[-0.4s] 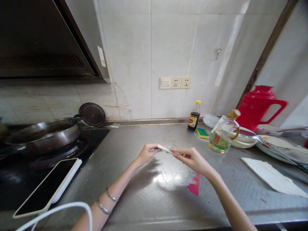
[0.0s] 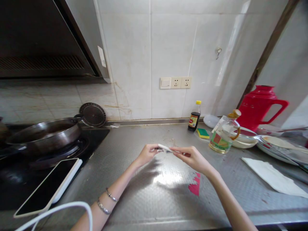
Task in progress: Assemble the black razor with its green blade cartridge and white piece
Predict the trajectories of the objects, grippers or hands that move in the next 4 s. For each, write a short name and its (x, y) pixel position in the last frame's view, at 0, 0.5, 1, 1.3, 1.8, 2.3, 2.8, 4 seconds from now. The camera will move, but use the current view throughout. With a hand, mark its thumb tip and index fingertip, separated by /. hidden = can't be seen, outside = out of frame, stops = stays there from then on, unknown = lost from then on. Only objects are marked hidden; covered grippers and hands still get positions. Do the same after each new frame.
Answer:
white toothbrush: (170, 151) (171, 153) (171, 153) (171, 152) (171, 151) (172, 144) (170, 141) (165, 142)
right hand: (175, 154)/(169, 150) (176, 156)/(170, 152) (177, 156)/(170, 151) (177, 156)/(171, 152) (176, 155)/(170, 150) (178, 149)/(173, 143) (176, 145)/(170, 141) (168, 144)/(164, 141)

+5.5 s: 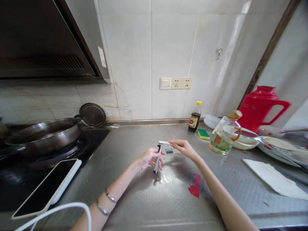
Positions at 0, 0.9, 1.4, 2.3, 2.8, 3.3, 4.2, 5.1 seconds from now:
black and silver razor handle: (157, 159) (154, 155) (154, 153) (155, 148) (156, 146) (159, 158) (157, 154) (156, 153)
white toothbrush: (169, 143) (167, 142) (168, 141) (173, 146) (174, 146) (167, 142) (174, 141) (164, 155)
left hand: (162, 154)/(164, 155) (159, 152)/(158, 151) (158, 152)/(159, 150) (159, 149)/(161, 150) (160, 148)/(160, 149) (164, 154)/(163, 153) (163, 151)/(160, 150) (162, 151)/(161, 150)
right hand: (172, 145)/(168, 142) (171, 144)/(166, 141) (171, 144)/(167, 141) (178, 148)/(173, 145) (178, 148)/(173, 145) (172, 144)/(167, 140) (177, 146)/(173, 138) (166, 161)/(164, 153)

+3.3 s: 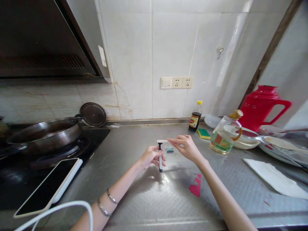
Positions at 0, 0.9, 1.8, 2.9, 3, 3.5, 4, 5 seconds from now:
black and silver razor handle: (160, 157) (158, 154) (157, 153) (157, 149) (158, 150) (158, 151) (160, 156) (149, 144)
white toothbrush: (167, 141) (175, 140) (165, 155) (170, 151) (171, 148) (171, 147) (168, 141) (168, 149)
left hand: (165, 153)/(164, 153) (163, 150)/(161, 149) (163, 150)/(161, 149) (162, 151)/(164, 152) (162, 151)/(164, 151) (165, 152)/(164, 151) (164, 150)/(163, 150) (152, 140)/(150, 140)
right hand: (173, 143)/(168, 139) (178, 146)/(174, 138) (167, 160)/(165, 152) (178, 155)/(170, 150) (179, 153)/(171, 147) (178, 151)/(172, 145) (176, 145)/(169, 140) (172, 154)/(166, 149)

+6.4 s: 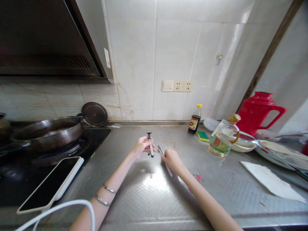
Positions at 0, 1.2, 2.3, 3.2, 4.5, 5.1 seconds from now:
black and silver razor handle: (151, 145) (153, 150) (155, 150) (154, 149) (159, 153) (158, 153)
green blade cartridge: hidden (169, 150) (164, 147) (161, 146) (159, 140) (159, 141)
left hand: (154, 141)/(152, 141) (157, 147)/(156, 146) (160, 146)/(158, 144) (159, 144)/(157, 143) (165, 154)/(158, 153) (164, 153)/(157, 153)
right hand: (164, 156)/(165, 159) (170, 150)/(168, 150) (166, 146)/(164, 147) (163, 147)/(160, 146) (163, 141)/(161, 143) (163, 142)/(161, 144)

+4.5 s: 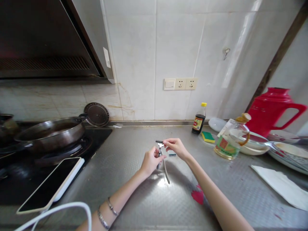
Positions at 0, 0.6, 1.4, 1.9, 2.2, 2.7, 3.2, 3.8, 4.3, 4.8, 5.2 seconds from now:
black and silver razor handle: (159, 155) (159, 155) (159, 156) (159, 157) (159, 157) (157, 153) (151, 149) (152, 150) (152, 152) (157, 155) (155, 157)
green blade cartridge: (159, 142) (159, 143) (159, 143) (159, 144) (159, 144) (156, 140) (149, 136) (151, 138) (151, 138) (154, 146) (154, 148)
left hand: (166, 157)/(159, 155) (165, 155)/(157, 155) (166, 157)/(159, 156) (167, 157)/(159, 156) (167, 156)/(159, 155) (163, 151)/(159, 151) (153, 142)/(156, 145) (155, 144)/(158, 147) (155, 144)/(158, 147) (151, 157)/(149, 156) (147, 156)/(147, 157)
right hand: (164, 143)/(162, 145) (163, 144)/(161, 146) (164, 144)/(162, 146) (164, 145)/(162, 148) (164, 145)/(162, 148) (163, 143)/(161, 144) (152, 158)/(156, 162) (153, 159)/(157, 165) (155, 158)/(156, 164) (158, 161)/(161, 164) (158, 163)/(160, 163)

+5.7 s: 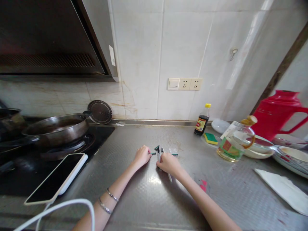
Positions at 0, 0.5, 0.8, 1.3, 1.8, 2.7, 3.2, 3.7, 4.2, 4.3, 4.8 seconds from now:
black and silver razor handle: (158, 157) (163, 161) stops
green blade cartridge: (154, 154) (152, 149) (159, 150) (162, 152) (169, 142) (173, 146) (174, 150) (174, 152) stops
left hand: (151, 155)/(151, 155) (149, 150)/(149, 151) (157, 151)/(158, 151) (162, 155)/(163, 155) (166, 147)/(166, 147) (172, 147)/(172, 146) (174, 156)/(176, 148) (173, 155)/(174, 144) stops
right hand: (160, 162)/(161, 164) (168, 148)/(168, 152) (165, 148)/(163, 148) (163, 152)/(164, 156) (170, 141)/(169, 143) (174, 146)/(174, 149) (176, 148)/(174, 150) (175, 150)/(174, 152) stops

